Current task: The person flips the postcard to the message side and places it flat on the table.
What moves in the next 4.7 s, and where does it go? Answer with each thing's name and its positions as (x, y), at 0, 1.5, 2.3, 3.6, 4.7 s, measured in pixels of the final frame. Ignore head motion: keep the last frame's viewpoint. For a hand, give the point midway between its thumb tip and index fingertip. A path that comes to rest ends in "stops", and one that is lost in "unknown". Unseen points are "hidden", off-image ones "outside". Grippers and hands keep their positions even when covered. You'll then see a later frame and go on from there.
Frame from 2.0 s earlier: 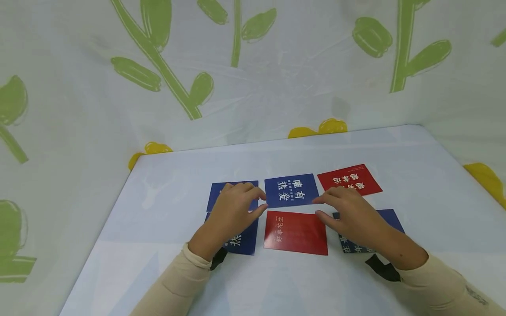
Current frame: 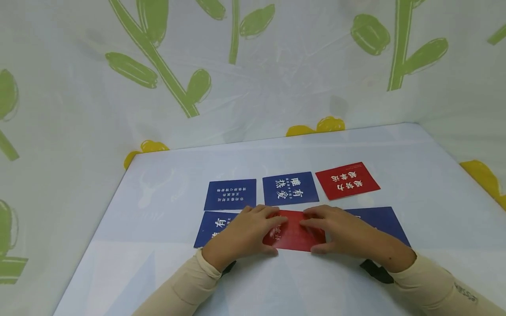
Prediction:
red postcard with small gold lettering and white back: (294, 231) (294, 230) (294, 230) (294, 229) (295, 221)

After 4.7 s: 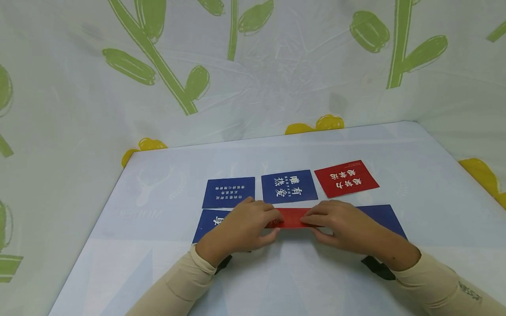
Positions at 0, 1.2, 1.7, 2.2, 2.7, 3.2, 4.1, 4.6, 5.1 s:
left hand: (280, 227) (277, 214) (276, 210) (273, 207) (271, 205) (271, 205) (272, 216) stops
right hand: (305, 231) (310, 215) (310, 212) (309, 210) (310, 210) (309, 209) (307, 217) (307, 221) (308, 223)

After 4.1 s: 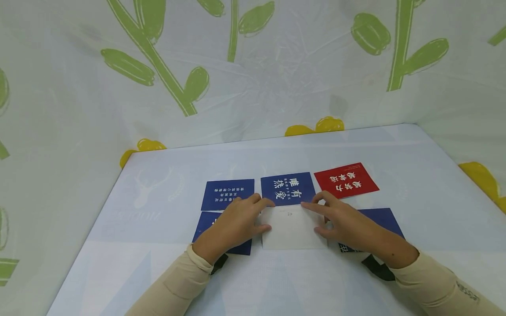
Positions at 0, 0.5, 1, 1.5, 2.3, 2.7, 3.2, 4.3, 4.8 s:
right hand: (307, 220) (307, 224) (307, 226) (307, 228) (308, 230) (309, 230) (309, 231) (309, 231) (312, 226)

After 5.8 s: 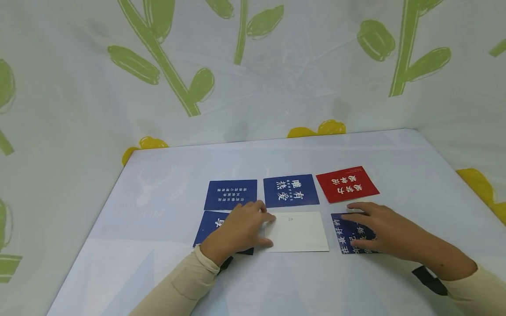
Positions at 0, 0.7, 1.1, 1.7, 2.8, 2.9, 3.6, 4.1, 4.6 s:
blue postcard with rows of white lettering and white back: (365, 233) (365, 233) (365, 233) (365, 233) (365, 233) (365, 233) (390, 229) stops
left hand: (273, 233) (273, 234) (273, 234) (278, 226) (342, 241) stops
right hand: (346, 235) (352, 243) (353, 244) (353, 244) (352, 244) (354, 243) (357, 240) stops

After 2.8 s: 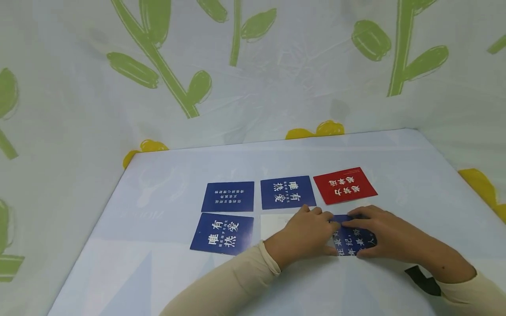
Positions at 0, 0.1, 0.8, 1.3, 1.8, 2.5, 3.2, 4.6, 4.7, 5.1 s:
blue postcard with rows of white lettering and white back: (361, 234) (361, 234) (361, 232) (365, 232) (364, 232) (365, 232) (365, 234) (368, 227) stops
left hand: (337, 242) (338, 244) (337, 245) (338, 245) (338, 244) (338, 245) (338, 244) (341, 237) (341, 236) (338, 232)
right hand: (348, 245) (350, 245) (353, 242) (358, 241) (357, 241) (357, 242) (356, 243) (362, 239) (362, 238) (362, 234)

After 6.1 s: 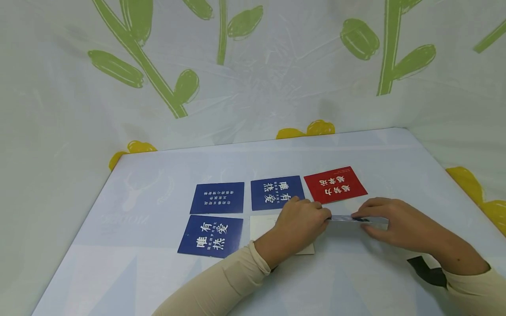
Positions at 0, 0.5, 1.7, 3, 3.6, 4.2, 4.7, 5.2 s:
blue postcard with rows of white lettering and white back: (355, 219) (355, 218) (354, 215) (351, 210) (350, 209) (349, 214) (350, 217) (350, 223)
left hand: (328, 220) (329, 219) (327, 214) (326, 210) (325, 207) (326, 205) (326, 209) (325, 213)
right hand: (357, 227) (359, 224) (360, 216) (362, 209) (361, 206) (357, 204) (355, 207) (354, 212)

